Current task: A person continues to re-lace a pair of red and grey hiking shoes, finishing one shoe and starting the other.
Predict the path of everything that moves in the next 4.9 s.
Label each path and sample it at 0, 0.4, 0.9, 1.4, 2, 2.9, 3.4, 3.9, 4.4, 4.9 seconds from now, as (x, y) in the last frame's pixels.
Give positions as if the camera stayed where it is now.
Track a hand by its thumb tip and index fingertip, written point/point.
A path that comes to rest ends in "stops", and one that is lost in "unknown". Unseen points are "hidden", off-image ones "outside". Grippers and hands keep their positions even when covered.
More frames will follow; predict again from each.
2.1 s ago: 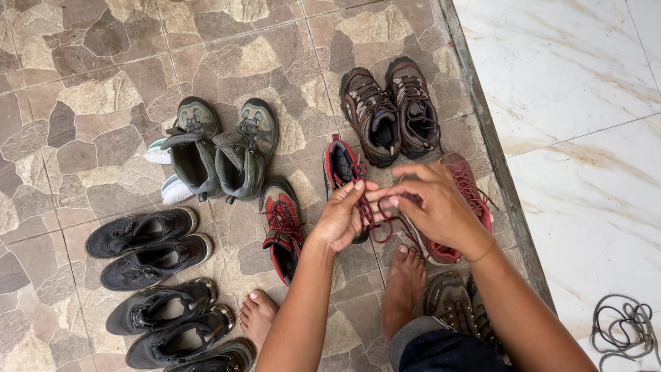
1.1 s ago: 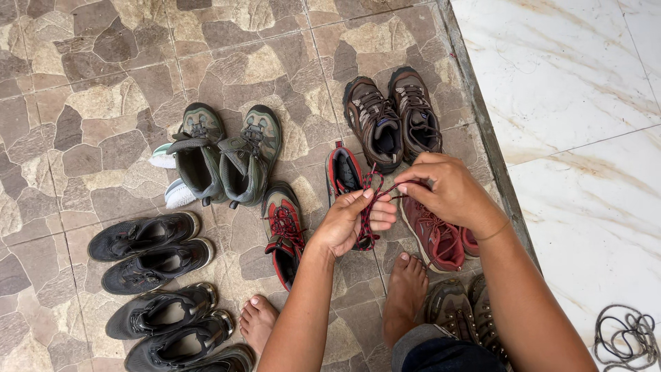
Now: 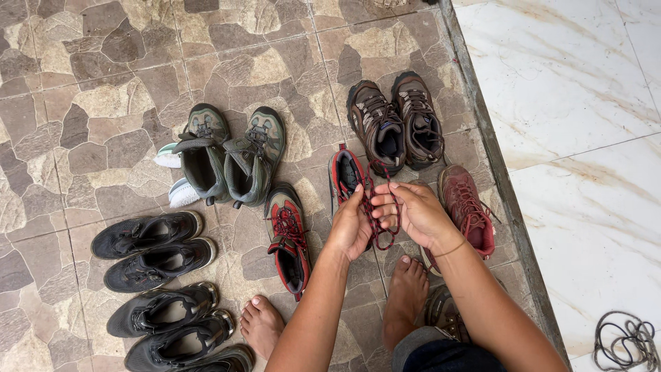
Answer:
red and grey hiking shoe: (350, 186) (350, 186) (350, 186) (350, 186) (350, 186) (350, 186) (350, 186) (353, 197) (313, 157) (298, 148)
red patterned shoelace: (375, 210) (376, 211) (355, 204) (347, 207) (384, 217) (361, 214) (366, 209) (373, 185) (364, 145) (334, 134)
left hand: (363, 184)/(381, 189) (377, 194)/(385, 193) (348, 181)/(360, 181) (346, 180)/(358, 182) (397, 209)/(399, 210) (363, 205)/(366, 198) (373, 207)/(377, 200) (347, 177)/(324, 182) (303, 144)/(297, 140) (276, 134)/(272, 125)
right hand: (388, 184)/(375, 190) (385, 196)/(378, 207) (379, 225)/(371, 240) (398, 225)/(393, 243) (393, 198)/(388, 195) (370, 236)/(370, 250) (374, 229)/(362, 229) (373, 196)/(376, 209) (363, 154)/(360, 163) (333, 141)/(331, 149)

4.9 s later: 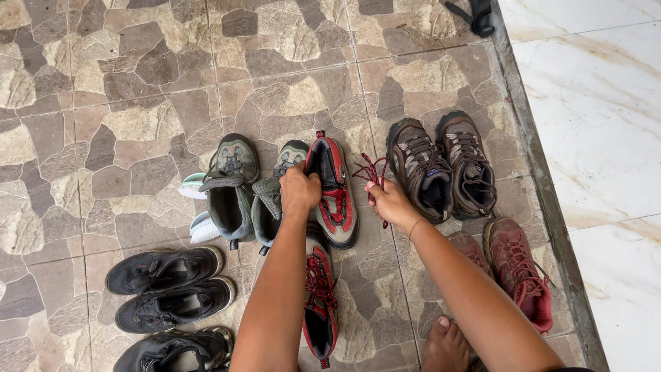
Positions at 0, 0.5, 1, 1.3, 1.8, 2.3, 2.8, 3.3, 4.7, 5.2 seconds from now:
red and grey hiking shoe: (319, 295) (319, 295) (319, 295) (319, 295) (319, 295) (320, 299) (383, 327) (392, 257) (381, 257) (384, 261)
red patterned shoelace: (373, 178) (364, 216) (332, 217) (327, 221) (331, 220) (341, 229) stops
red patterned shoelace: (319, 283) (319, 283) (319, 283) (319, 283) (319, 283) (319, 283) (319, 283) (319, 283) (319, 283) (389, 277)
left hand: (310, 176)/(305, 164) (309, 166)/(301, 166) (293, 207)/(297, 204) (297, 222)/(302, 218) (299, 237)/(303, 233) (301, 288)/(306, 291) (361, 311)/(356, 303) (367, 274)/(367, 249) (380, 323)/(362, 282) (374, 274)/(374, 270)
right hand: (369, 183)/(366, 192) (368, 229)/(367, 239) (351, 222)/(356, 212) (341, 222)/(343, 212) (342, 226)/(339, 209) (322, 328)/(337, 283) (386, 294)/(376, 301) (420, 248)/(432, 219) (394, 293)/(405, 263) (400, 276)/(394, 281)

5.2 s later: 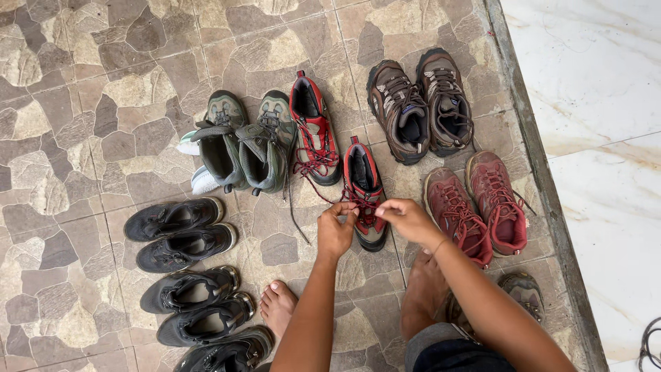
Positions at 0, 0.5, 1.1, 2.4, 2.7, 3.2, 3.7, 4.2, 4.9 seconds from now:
left hand: (356, 210)/(357, 207) (333, 213)/(334, 215) (353, 210)/(354, 196) (350, 207)/(337, 192) (330, 194)/(332, 189) (370, 218)/(367, 212) (355, 209)/(355, 202) (352, 206)/(355, 212) (365, 203)/(363, 205)
right hand: (379, 209)/(374, 214) (405, 197)/(404, 203) (375, 201)/(375, 183) (383, 210)/(382, 208) (388, 207)/(383, 207) (399, 208)/(400, 214) (422, 194)/(429, 176) (377, 251)/(370, 252) (370, 203)/(371, 205)

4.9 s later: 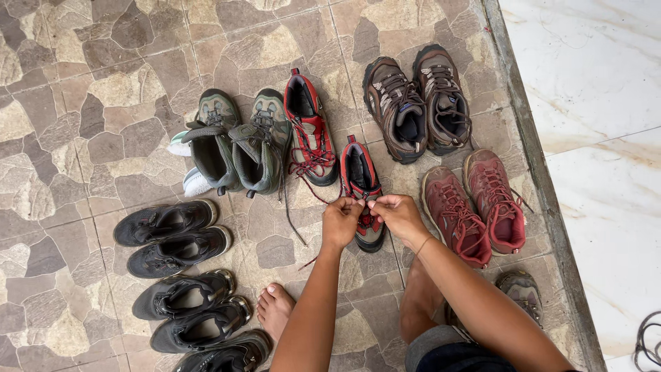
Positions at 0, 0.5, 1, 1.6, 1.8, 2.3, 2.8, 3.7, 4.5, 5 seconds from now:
red and grey hiking shoe: (362, 193) (362, 193) (362, 193) (362, 193) (362, 193) (362, 193) (362, 193) (378, 199) (355, 211) (353, 214)
red patterned shoelace: (365, 208) (357, 211) (383, 259) (390, 300) (388, 314) (368, 248) (383, 247) (370, 269) stops
left hand: (363, 203)/(361, 205) (342, 203)/(343, 206) (348, 228)/(350, 225) (400, 279)/(394, 289) (360, 247)/(365, 244) (328, 225)/(335, 224) (351, 217)/(352, 195) (389, 208)/(388, 199) (342, 235)/(342, 240) (340, 242)/(336, 242)
right hand: (368, 203)/(370, 205) (403, 195)/(410, 181) (454, 208)/(446, 200) (369, 242)/(363, 233) (368, 250)/(364, 258) (385, 198)/(385, 192) (421, 229)/(421, 218) (369, 247)/(385, 238) (375, 229)/(364, 217) (394, 335)/(375, 334)

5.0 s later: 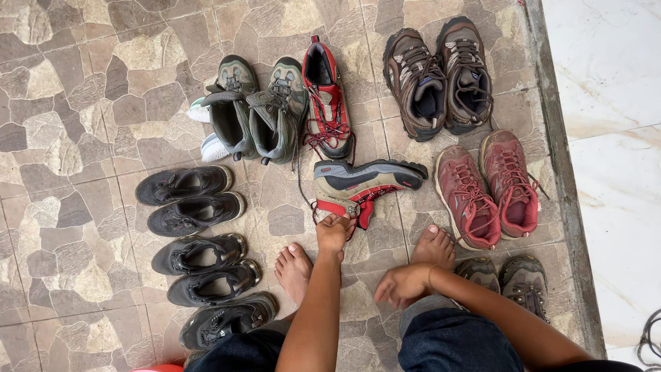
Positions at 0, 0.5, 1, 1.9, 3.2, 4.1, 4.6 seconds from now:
red patterned shoelace: (376, 193) (376, 179) (362, 180) (338, 172) (298, 176) (319, 163) (325, 155)
left hand: (349, 213)/(345, 213) (352, 204)/(348, 206) (351, 200)/(350, 206) (341, 211)/(345, 184) (348, 211)/(347, 185) (347, 213)/(349, 193) (346, 212)/(350, 192)
right hand: (394, 303)/(376, 302) (392, 194)/(390, 185) (364, 196)/(361, 196) (362, 195)/(366, 194) (360, 207)/(365, 209) (371, 194)/(367, 189) (374, 190)/(379, 190)

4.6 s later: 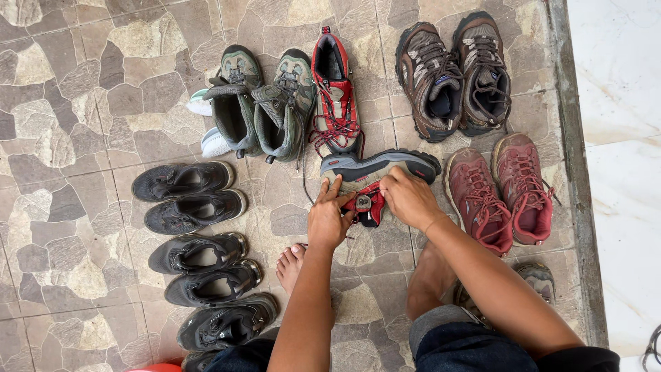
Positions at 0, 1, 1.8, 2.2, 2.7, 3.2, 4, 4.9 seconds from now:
red and grey hiking shoe: (372, 179) (373, 177) (374, 179) (371, 178) (373, 179) (374, 178) (374, 178) (382, 212)
red patterned shoelace: (380, 192) (399, 186) (393, 187) (395, 191) (389, 189) (393, 187) (383, 204) (368, 211)
left hand: (352, 215)/(357, 194) (354, 214)/(357, 193) (355, 215)/(357, 194) (355, 213)/(357, 191) (355, 214)/(356, 191) (355, 214)/(356, 191) (355, 213)/(356, 191) (348, 184)/(352, 189)
right hand: (383, 193)/(388, 193) (424, 183)/(423, 179) (405, 197)/(405, 192) (424, 191)/(426, 187) (398, 191)/(398, 190) (394, 215)/(395, 200) (390, 196)/(389, 190) (375, 186)/(378, 170)

